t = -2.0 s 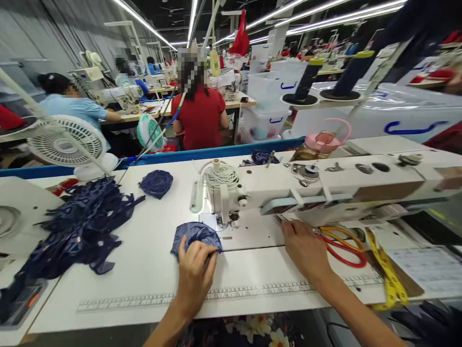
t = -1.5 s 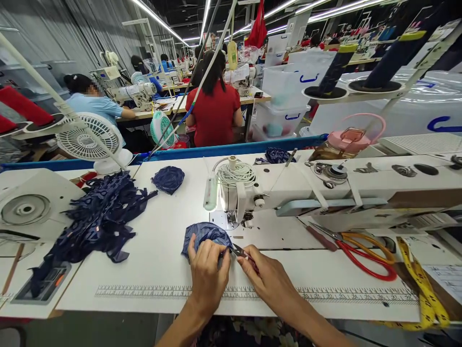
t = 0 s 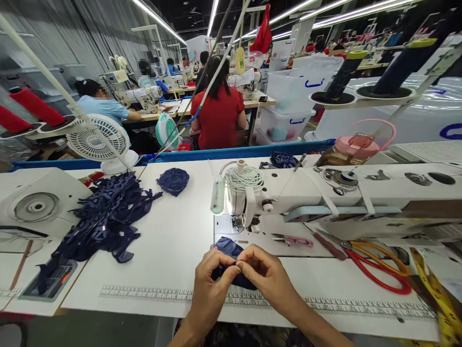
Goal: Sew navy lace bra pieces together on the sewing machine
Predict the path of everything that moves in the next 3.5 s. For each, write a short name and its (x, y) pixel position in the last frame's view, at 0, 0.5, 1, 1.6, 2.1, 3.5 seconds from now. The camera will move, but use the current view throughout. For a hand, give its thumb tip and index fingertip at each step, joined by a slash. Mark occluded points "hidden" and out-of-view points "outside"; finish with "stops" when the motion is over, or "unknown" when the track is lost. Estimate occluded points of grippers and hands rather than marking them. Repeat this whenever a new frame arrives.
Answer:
navy lace bra cup: (231, 256) (177, 307) (152, 290) (219, 287) (225, 290) (215, 278)
navy lace bra cup: (174, 180) (174, 180) (166, 185) (222, 279) (227, 283) (218, 274)
left hand: (236, 263)/(235, 271) (168, 280)/(173, 288) (145, 268)/(152, 270) (218, 258)/(218, 265) (224, 256)/(224, 260) (227, 233)/(228, 237)
right hand: (238, 261)/(242, 268) (183, 207)/(177, 206) (163, 174)/(158, 175) (222, 255)/(223, 256) (229, 260)/(227, 262) (233, 232)/(233, 240)

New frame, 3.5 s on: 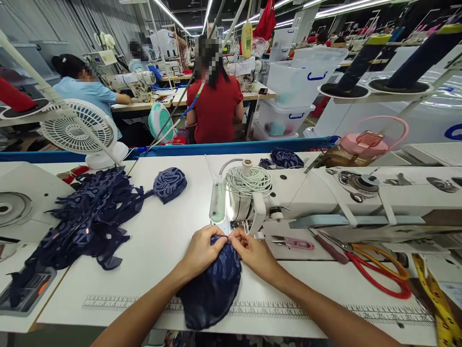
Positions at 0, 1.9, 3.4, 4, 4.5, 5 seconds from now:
navy lace bra cup: (211, 287) (213, 263) (213, 260) (230, 321) (238, 327) (233, 315)
navy lace bra cup: (214, 280) (215, 259) (215, 255) (233, 315) (245, 323) (247, 318)
left hand: (224, 236)/(225, 241) (224, 224)/(222, 221) (222, 221)/(221, 223) (215, 266)/(229, 265) (241, 285)/(233, 275) (232, 276)/(233, 278)
right hand: (231, 236)/(230, 244) (250, 237)/(245, 238) (249, 240)/(236, 233) (223, 275)/(236, 280) (240, 285)/(238, 297) (245, 281)/(243, 291)

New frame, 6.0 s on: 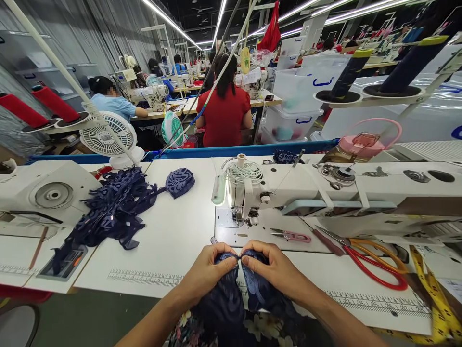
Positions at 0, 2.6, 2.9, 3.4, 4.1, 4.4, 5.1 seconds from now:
navy lace bra cup: (220, 299) (187, 205) stops
navy mesh bra band: hidden hidden (227, 297) (237, 247) (244, 244) (243, 242) (243, 249)
left hand: (239, 258)/(239, 260) (95, 201)/(95, 217) (204, 290)/(201, 294) (202, 243)/(208, 235) (244, 276)/(245, 246) (242, 275)/(244, 245) (241, 279)/(245, 256)

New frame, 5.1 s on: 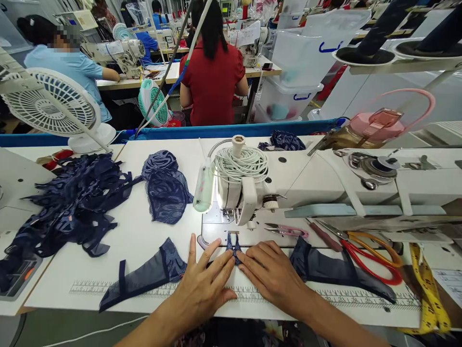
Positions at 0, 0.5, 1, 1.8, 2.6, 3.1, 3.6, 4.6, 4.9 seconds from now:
navy mesh bra band: (235, 252) (235, 250) (235, 249) (235, 252) (244, 262) (248, 277) (243, 268) (240, 272) (240, 272)
left hand: (231, 285)/(236, 259) (232, 287)/(236, 258) (229, 283)/(236, 258) (226, 246)/(226, 247) (240, 259)/(234, 252) (252, 281)/(239, 251) (237, 272)/(236, 271) (233, 268)/(232, 272) (232, 267)/(233, 272)
right hand: (245, 264)/(237, 254) (246, 260)/(236, 252) (246, 260)/(235, 252) (247, 261)/(238, 254) (249, 263)/(246, 249) (246, 283)/(242, 241) (239, 268)/(240, 248) (246, 266)/(244, 265) (239, 275)/(241, 267)

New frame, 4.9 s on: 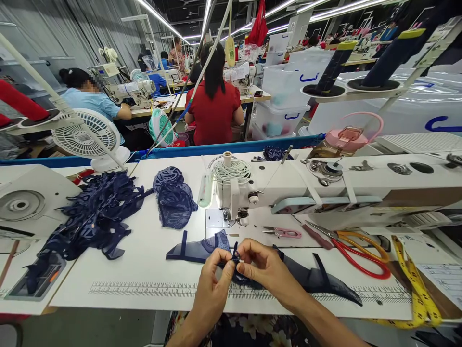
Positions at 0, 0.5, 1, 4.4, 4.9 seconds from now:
navy mesh bra band: (238, 262) (239, 263) (242, 263) hidden (213, 255)
scissors with red and orange handles: (351, 249) (351, 249) (351, 249) hidden (248, 255)
right hand: (236, 262)/(238, 259) (239, 254)/(240, 256) (240, 252)/(248, 254) unknown

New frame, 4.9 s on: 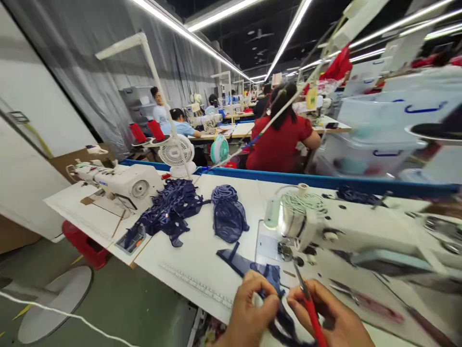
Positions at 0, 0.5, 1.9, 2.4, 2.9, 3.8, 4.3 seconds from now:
navy mesh bra band: (270, 281) (281, 292) hidden hidden (280, 280) (301, 311) (291, 300)
scissors with red and orange handles: (310, 307) (327, 322) hidden hidden hidden outside outside
left hand: (276, 297)/(273, 304) (277, 285)/(273, 296) unknown
right hand: (293, 303)/(304, 310) (320, 341)/(333, 337) unknown

